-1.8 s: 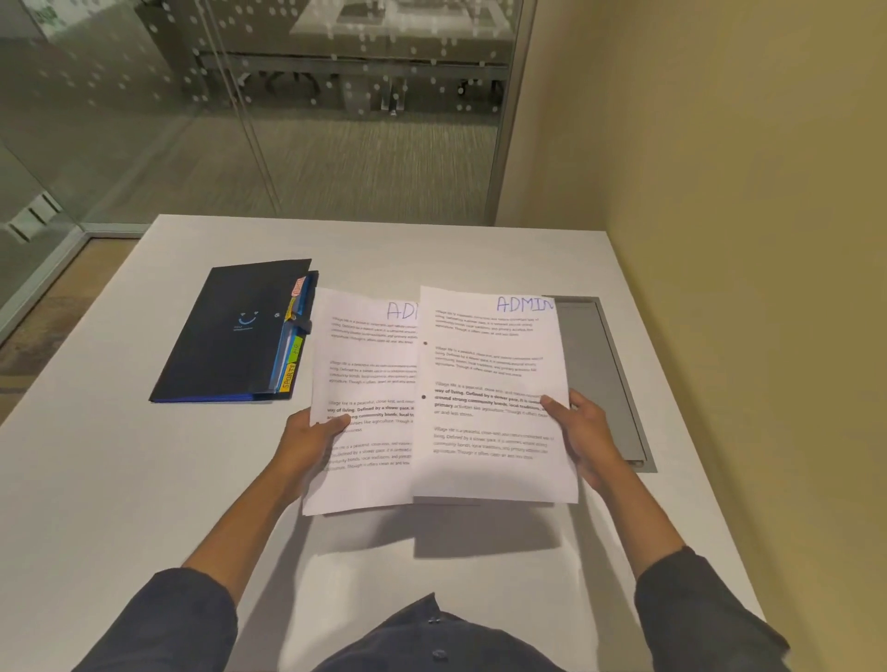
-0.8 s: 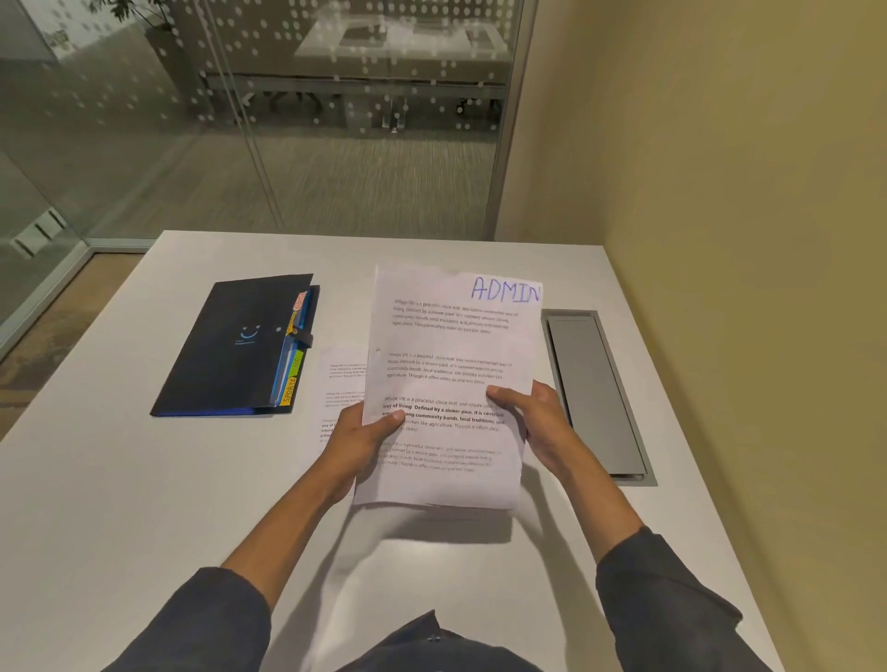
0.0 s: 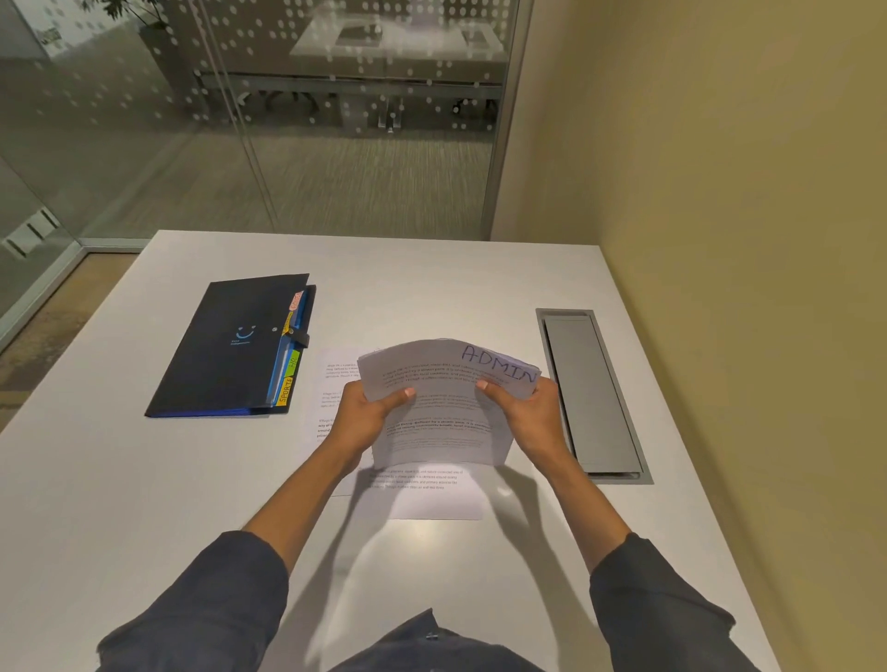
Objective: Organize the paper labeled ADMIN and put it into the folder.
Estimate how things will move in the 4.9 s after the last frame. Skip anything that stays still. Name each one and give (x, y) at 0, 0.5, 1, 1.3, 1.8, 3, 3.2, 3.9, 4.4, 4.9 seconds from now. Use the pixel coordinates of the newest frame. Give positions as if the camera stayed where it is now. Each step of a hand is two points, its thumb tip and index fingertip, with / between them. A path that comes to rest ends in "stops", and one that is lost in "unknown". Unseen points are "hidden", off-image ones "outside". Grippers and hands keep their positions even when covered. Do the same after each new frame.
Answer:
stack of printed ADMIN papers: (445, 402) (448, 405) (442, 400) (447, 386) (378, 388) (316, 396) (316, 398) (352, 399) (439, 364) (462, 360)
printed ADMIN sheet: (432, 485) (432, 485) (432, 485) (432, 485) (450, 425) (423, 451) (428, 456) (437, 391) (449, 346) (477, 346)
left hand: (413, 390)/(411, 373) (413, 395)/(413, 379) (406, 381)/(406, 371) (405, 408)/(410, 397) (334, 432)/(333, 414) (272, 435)/(275, 419) (272, 436)/(277, 421) (321, 430)/(324, 412) (402, 410)/(410, 396) (394, 370)/(425, 372)
right hand: (481, 384)/(485, 370) (487, 396)/(490, 382) (492, 405)/(488, 399) (495, 393)/(495, 382) (457, 411)/(462, 414) (450, 488)/(512, 478) (463, 488)/(512, 483) (502, 426)/(503, 417) (502, 376)/(499, 368) (503, 371)/(504, 356)

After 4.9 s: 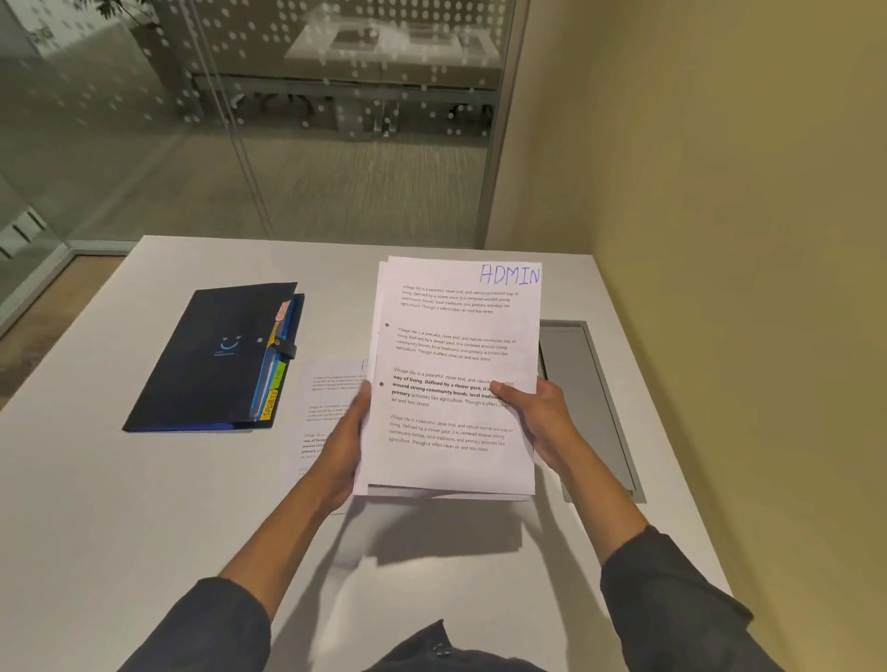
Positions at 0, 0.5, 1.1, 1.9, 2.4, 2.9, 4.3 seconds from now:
stack of printed ADMIN papers: (449, 378) (438, 399) (436, 420) (436, 420) (434, 415) (425, 418) (291, 391)
printed ADMIN sheet: (322, 410) (322, 410) (322, 410) (322, 410) (322, 410) (322, 410) (372, 427)
left hand: (378, 390)/(410, 391) (389, 404)/(396, 392) (394, 407)/(400, 398) (403, 407)/(404, 392) (396, 395)/(395, 385) (393, 404)/(392, 396) (246, 430)/(250, 407)
right hand: (492, 389)/(493, 374) (473, 417)/(477, 399) (472, 409)/(479, 393) (517, 365)/(491, 384) (486, 405)/(484, 392) (480, 422)/(474, 420) (395, 481)/(399, 459)

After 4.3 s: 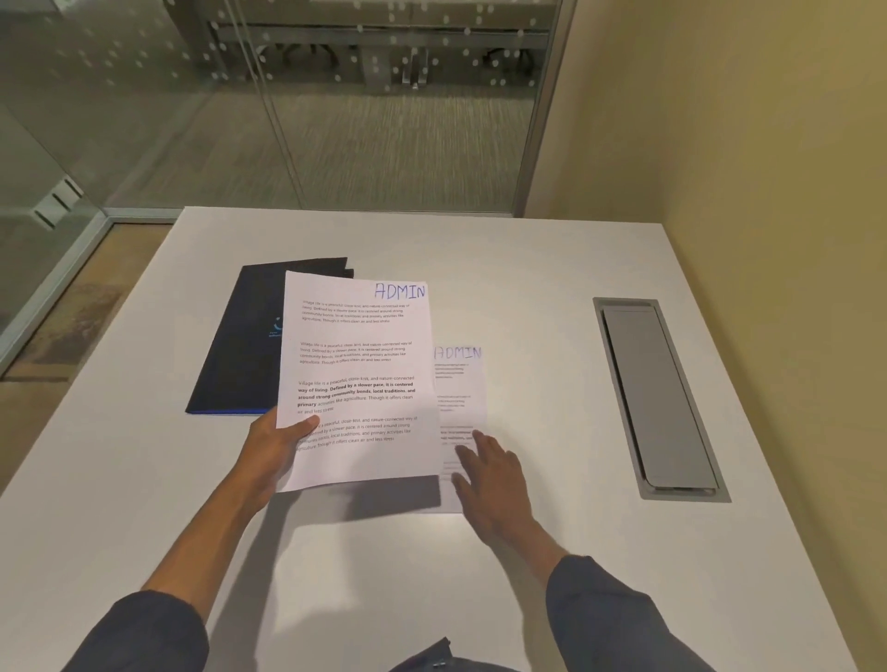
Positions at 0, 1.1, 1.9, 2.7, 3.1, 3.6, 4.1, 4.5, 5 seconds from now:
stack of printed ADMIN papers: (359, 381) (395, 417) (446, 420) (544, 408) (553, 408) (538, 407) (537, 439) (548, 443) (538, 434)
printed ADMIN sheet: (453, 427) (506, 479) (614, 450) (592, 421) hidden hidden hidden hidden hidden
left hand: (317, 423)/(318, 399) (353, 461)/(354, 435) (416, 464)/(410, 436) (489, 455)/(504, 434) (492, 445)/(502, 433) (492, 414)/(490, 397) (496, 407)/(495, 397) (491, 358)/(500, 395) (500, 397)/(500, 382)
right hand: (464, 473)/(464, 449) (531, 496)/(542, 483) (649, 451)/(638, 431) (618, 404)/(607, 387) (602, 407)/(600, 384) (584, 415)/(581, 398) (574, 416)/(583, 398) (611, 378)/(590, 396) (590, 406)/(588, 394)

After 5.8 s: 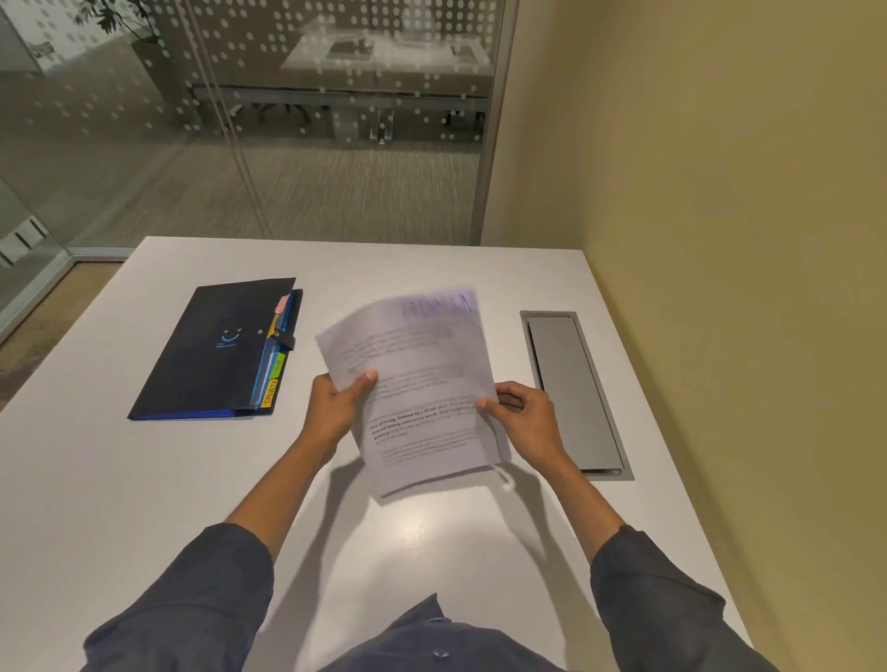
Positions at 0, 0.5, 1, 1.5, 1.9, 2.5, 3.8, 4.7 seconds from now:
stack of printed ADMIN papers: (419, 392) (403, 373) (429, 379) (428, 387) (432, 398) (432, 402) (460, 369) (445, 382)
left hand: (369, 371)/(367, 367) (355, 376)/(347, 362) (347, 407)/(354, 385) (362, 417)/(362, 405) (368, 421)/(365, 407) (366, 415)/(362, 399) (414, 360)/(421, 353) (407, 360)/(414, 350)
right hand: (481, 401)/(483, 395) (469, 406)/(468, 388) (500, 391)/(499, 385) (489, 408)/(491, 402) (489, 412)/(495, 403) (505, 390)/(503, 384) (511, 345)/(507, 340) (519, 306)/(540, 284)

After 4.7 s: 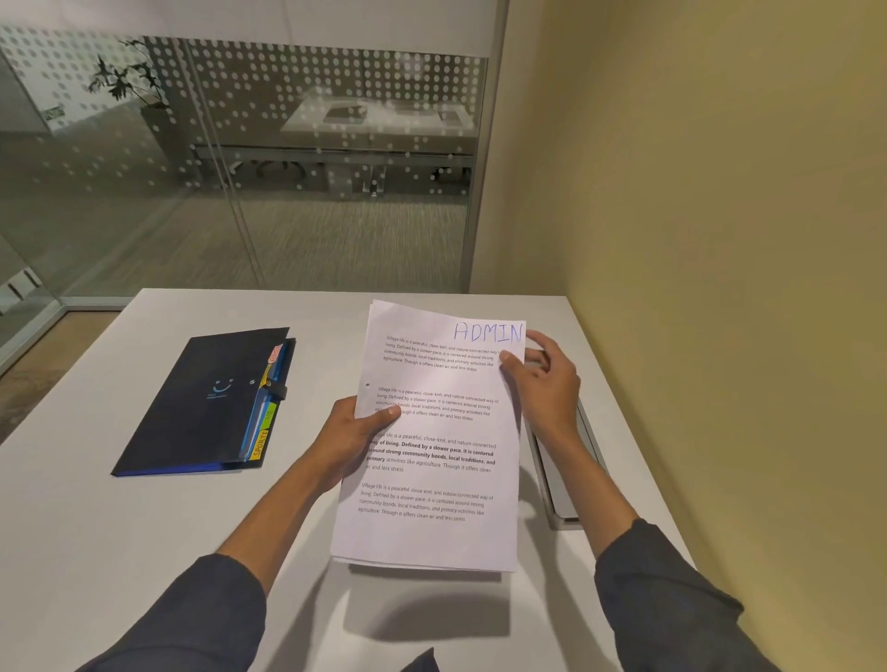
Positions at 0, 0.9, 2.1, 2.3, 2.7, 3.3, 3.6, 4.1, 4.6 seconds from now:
right hand: (506, 357)/(525, 335) (525, 335)/(525, 337) (470, 376)/(516, 328) (470, 373)/(511, 337) (507, 356)/(505, 340) (471, 371)/(508, 334) (497, 350)/(481, 371) (460, 376)/(507, 320) (475, 369)/(478, 365)

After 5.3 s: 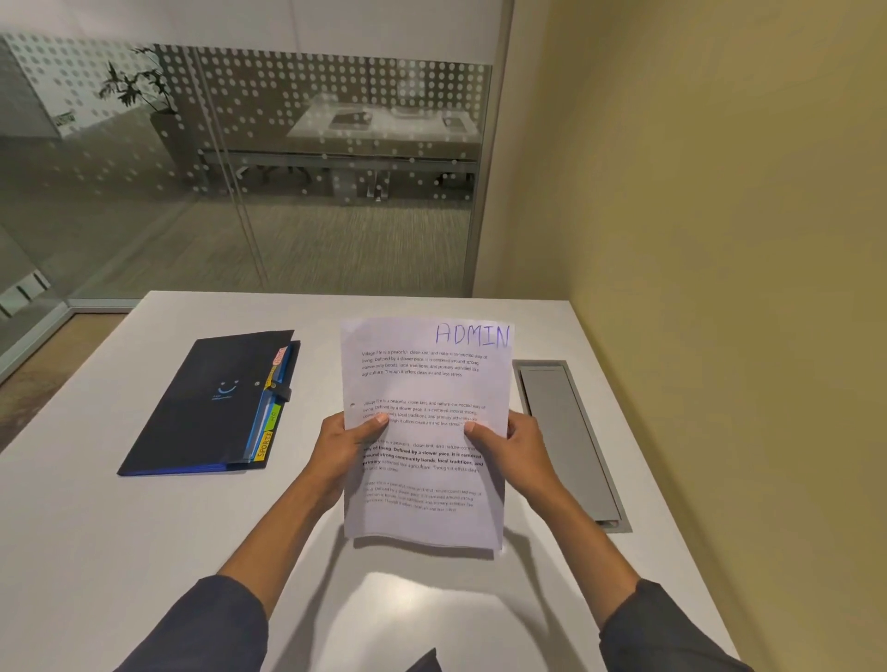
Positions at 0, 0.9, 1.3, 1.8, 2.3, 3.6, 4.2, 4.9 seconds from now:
stack of printed ADMIN papers: (425, 432) (421, 448) (424, 446) (414, 442) (413, 451) (429, 419) (349, 402) (367, 397)
left hand: (387, 417)/(394, 413) (387, 436)/(386, 426) (386, 426)/(387, 417) (319, 326)/(357, 315) (330, 322)/(350, 320) (364, 447)/(376, 433) (286, 419)/(295, 425) (298, 382)/(292, 373)
right hand: (467, 425)/(468, 414) (461, 444)/(462, 433) (466, 442)/(465, 435) (460, 430)/(454, 421) (458, 435)/(453, 424) (464, 415)/(464, 409) (377, 417)/(379, 410) (394, 410)/(391, 404)

